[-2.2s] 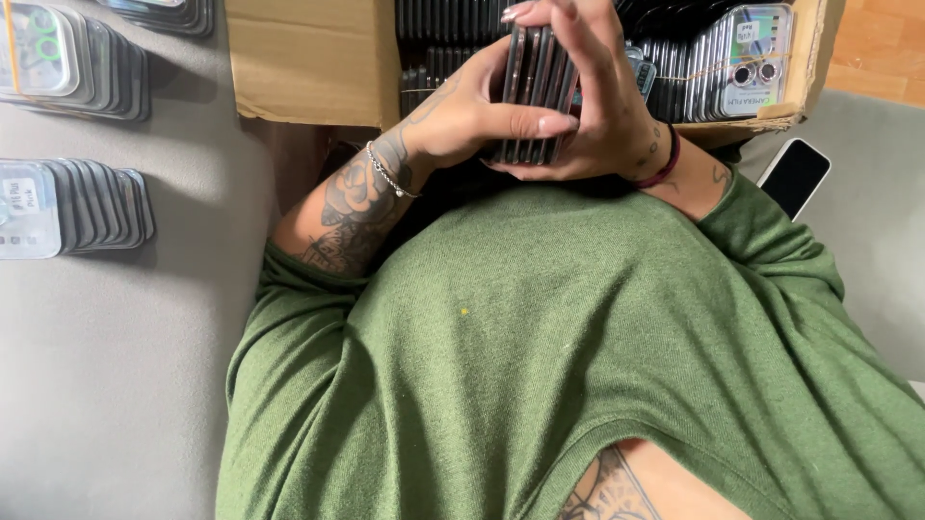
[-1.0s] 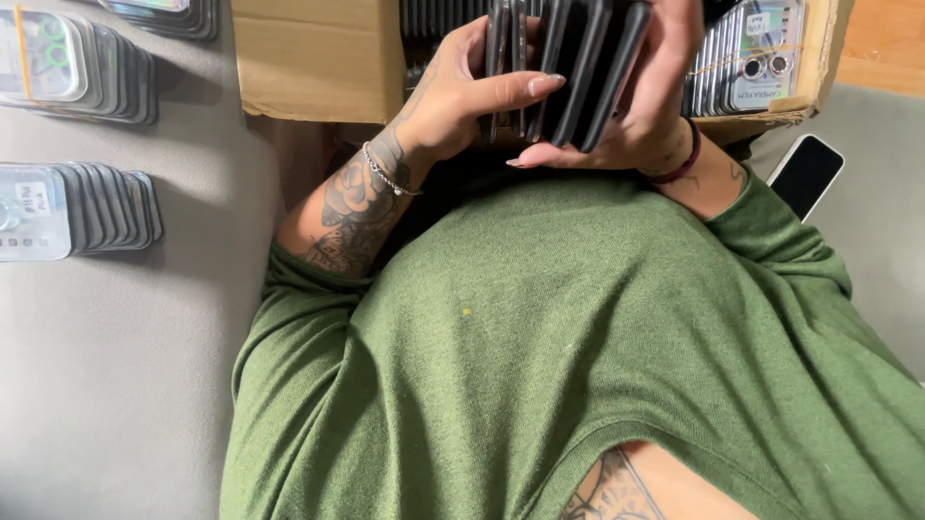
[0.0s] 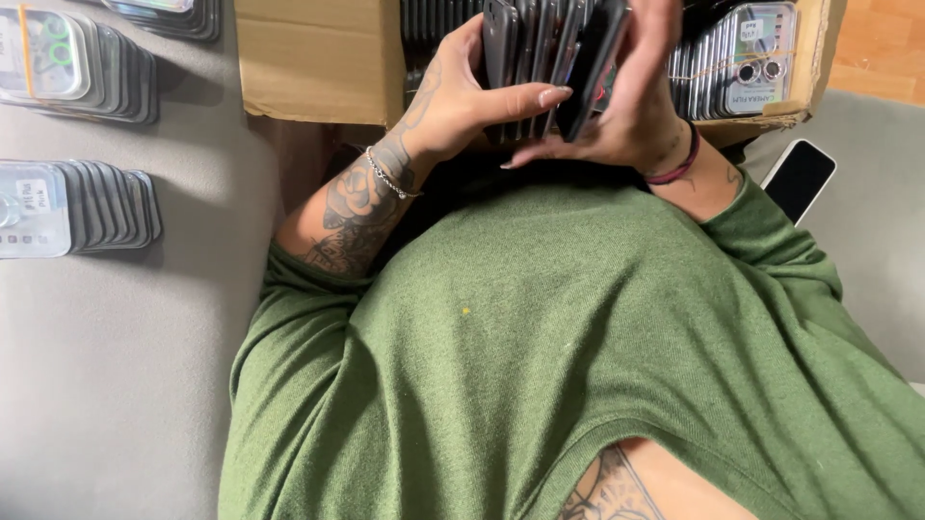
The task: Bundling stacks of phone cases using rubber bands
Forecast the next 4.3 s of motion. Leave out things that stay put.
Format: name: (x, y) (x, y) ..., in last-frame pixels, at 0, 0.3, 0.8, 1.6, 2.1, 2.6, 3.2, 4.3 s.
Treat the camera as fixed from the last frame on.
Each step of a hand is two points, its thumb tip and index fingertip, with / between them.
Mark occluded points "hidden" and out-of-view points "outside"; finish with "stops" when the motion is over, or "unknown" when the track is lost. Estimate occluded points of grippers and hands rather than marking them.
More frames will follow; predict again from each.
stack of black cases with red lens rings: (549, 69) (543, 80) (519, 96) (567, 43) (568, 45) (563, 64) (556, 100) (562, 108)
left hand: (557, 97)/(538, 42) (566, 114)/(549, 54) (559, 132)/(550, 38) (553, 113)/outside (553, 87)/outside (533, 71)/outside (584, 187)/outside (552, 175)/(575, 34)
right hand: (522, 164)/outside (504, 168)/outside (477, 170)/(513, 39) (563, 115)/outside (542, 121)/outside (510, 142)/outside (548, 116)/outside (555, 120)/outside

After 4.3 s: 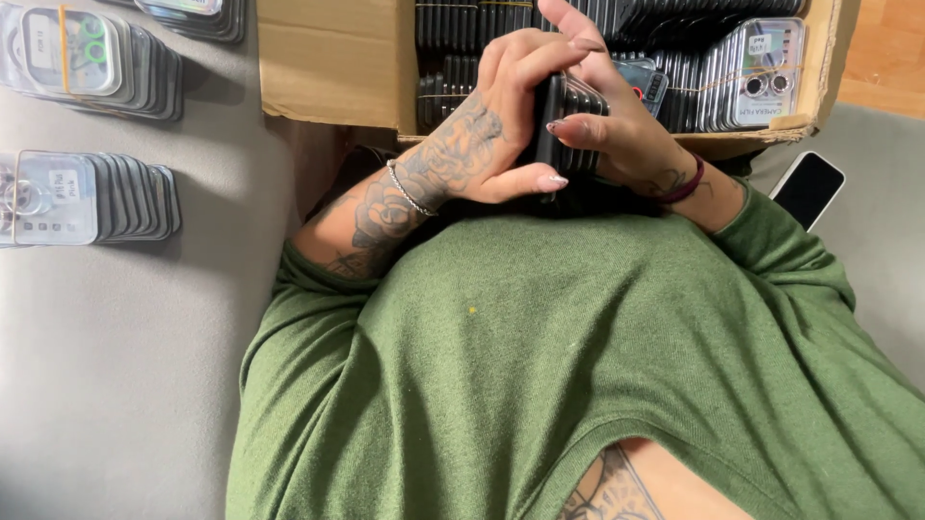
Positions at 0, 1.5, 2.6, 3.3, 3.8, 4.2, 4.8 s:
stack of black cases with red lens rings: (569, 118) (555, 86) (557, 89) (555, 87) (554, 89) (547, 67) (550, 100)
left hand: (558, 183)/(584, 48) (564, 141)/(546, 20) (518, 22)/(571, 18) (534, 46)/(552, 25) (568, 147)/(548, 30) (566, 125)/(523, 15) (535, 40)/(556, 82)
right hand: (563, 130)/(547, 7) (565, 84)/(552, 14) (542, 144)/(619, 38) (525, 143)/(588, 10) (577, 104)/outside (583, 86)/(551, 9) (521, 167)/(593, 30)

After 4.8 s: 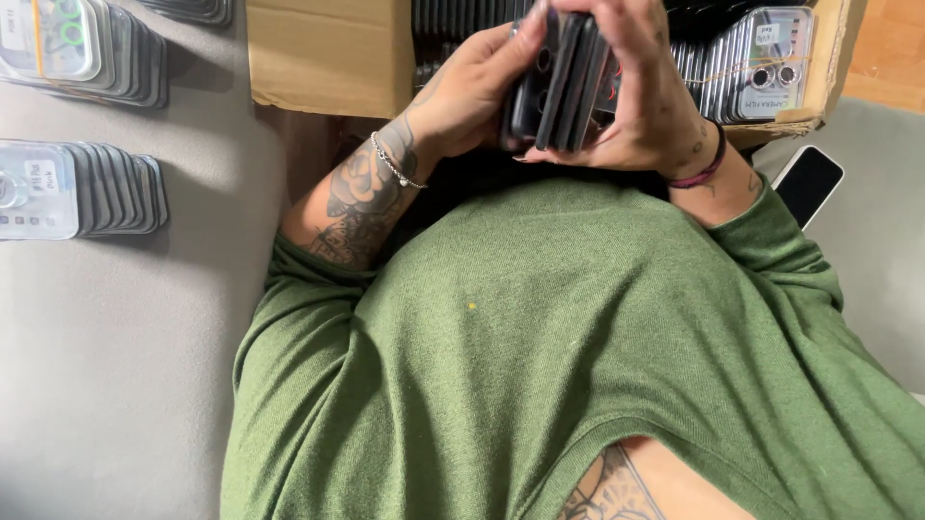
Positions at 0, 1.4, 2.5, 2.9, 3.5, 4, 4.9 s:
stack of black cases with red lens rings: (556, 82) (570, 86) (573, 96) (571, 97) (562, 99) (582, 84) (567, 99)
left hand: (541, 18)/(562, 64) (527, 110)/(570, 60) (553, 124)/(570, 39) (549, 111)/(581, 58) (538, 113)/(569, 37) (568, 111)/(570, 40) (576, 144)/(577, 33)
right hand: (524, 153)/(606, 6) (559, 150)/(590, 7) (605, 96)/(567, 8) (572, 135)/(558, 28) (539, 165)/(636, 26) (637, 46)/(575, 19) (635, 70)/(572, 5)

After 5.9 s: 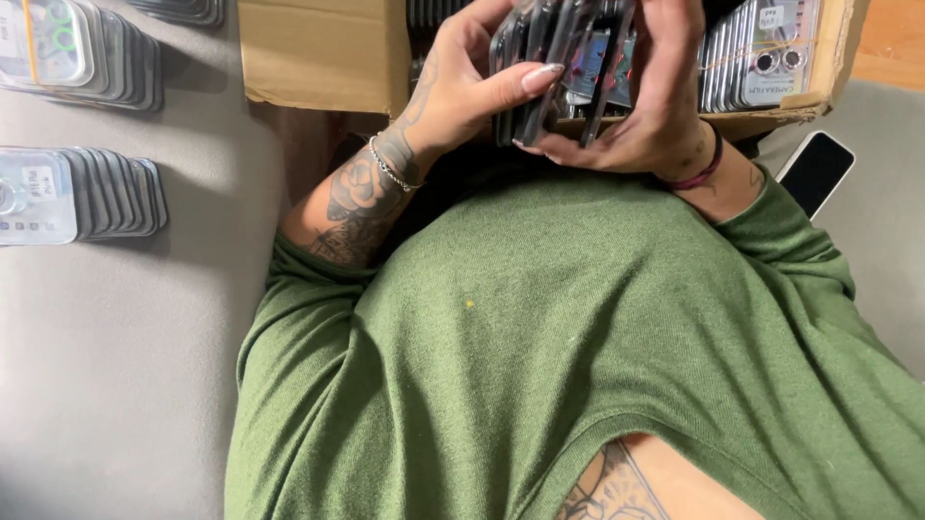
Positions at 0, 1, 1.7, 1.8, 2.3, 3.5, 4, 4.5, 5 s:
stack of black cases with red lens rings: (549, 69) (524, 59) (545, 60) (541, 63) (557, 74) (545, 58) (568, 84) (535, 44) (547, 70)
left hand: (553, 69)/(554, 17) (541, 39)/(541, 21) (551, 45)/(550, 12) (555, 53)/(552, 10) (561, 125)/outside (555, 41)/(559, 17) (576, 130)/(572, 14) (542, 21)/(543, 0) (558, 67)/(573, 9)
right hand: (536, 140)/outside (551, 124)/outside (530, 131)/outside (527, 133)/outside (603, 92)/(568, 50) (536, 126)/outside (602, 69)/(586, 47) (537, 115)/outside (506, 176)/outside

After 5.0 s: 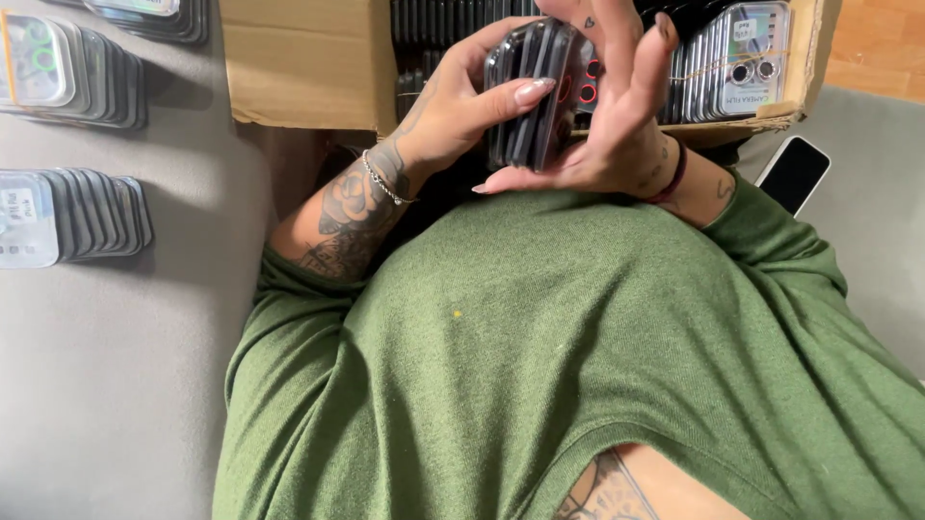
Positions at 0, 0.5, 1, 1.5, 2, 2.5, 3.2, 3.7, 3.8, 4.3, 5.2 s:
stack of black cases with red lens rings: (530, 94) (529, 116) (548, 126) (560, 129) (531, 76) (466, 89) (470, 79) (498, 94) (498, 94) (498, 94) hidden
stack of black cases with red lens rings: (590, 81) (590, 81) (590, 81) (590, 81) (590, 81) (590, 81) (590, 81) (590, 81) (590, 81) (593, 81) (510, 32)
left hand: (541, 90)/(554, 34) (563, 156)/(553, 34) (561, 192)/(572, 78) (580, 203)/(586, 110) (545, 141)/(526, 36) outside outside outside outside (490, 8)/outside (530, 88)/(553, 51)
right hand: (494, 193)/(664, 27) (490, 209)/(539, 66) (552, 179)/(549, 114) (546, 201)/(512, 146) (501, 148)/(494, 16) (476, 125)/(467, 59) (430, 108)/(454, 76) outside (604, 64)/outside (597, 122)/(615, 65) (632, 109)/outside

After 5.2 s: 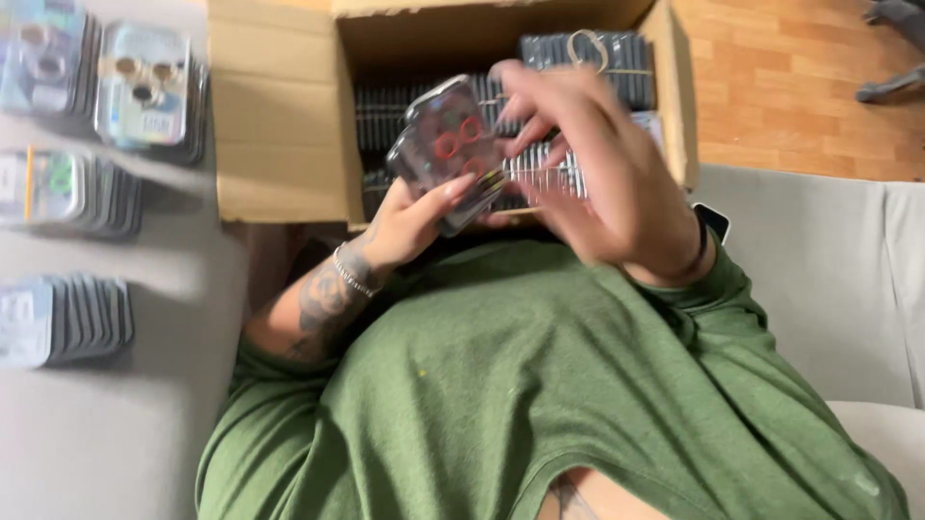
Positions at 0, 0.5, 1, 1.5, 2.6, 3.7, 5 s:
stack of black cases with red lens rings: (448, 152) (463, 143) (466, 134) (474, 172) (516, 173) (477, 169) (480, 173)
left hand: (470, 183)/(485, 156) (491, 189)/(501, 135) (483, 166)/(503, 140) (476, 185)/(489, 183) (455, 146)/(461, 132) (469, 171)/(473, 142) (457, 158)/(472, 143)
right hand: (538, 197)/(523, 125) outside (874, 499)/(836, 516) (467, 244)/(496, 134) (490, 257)/(595, 135) (472, 251)/(505, 109) (490, 248)/(490, 110)

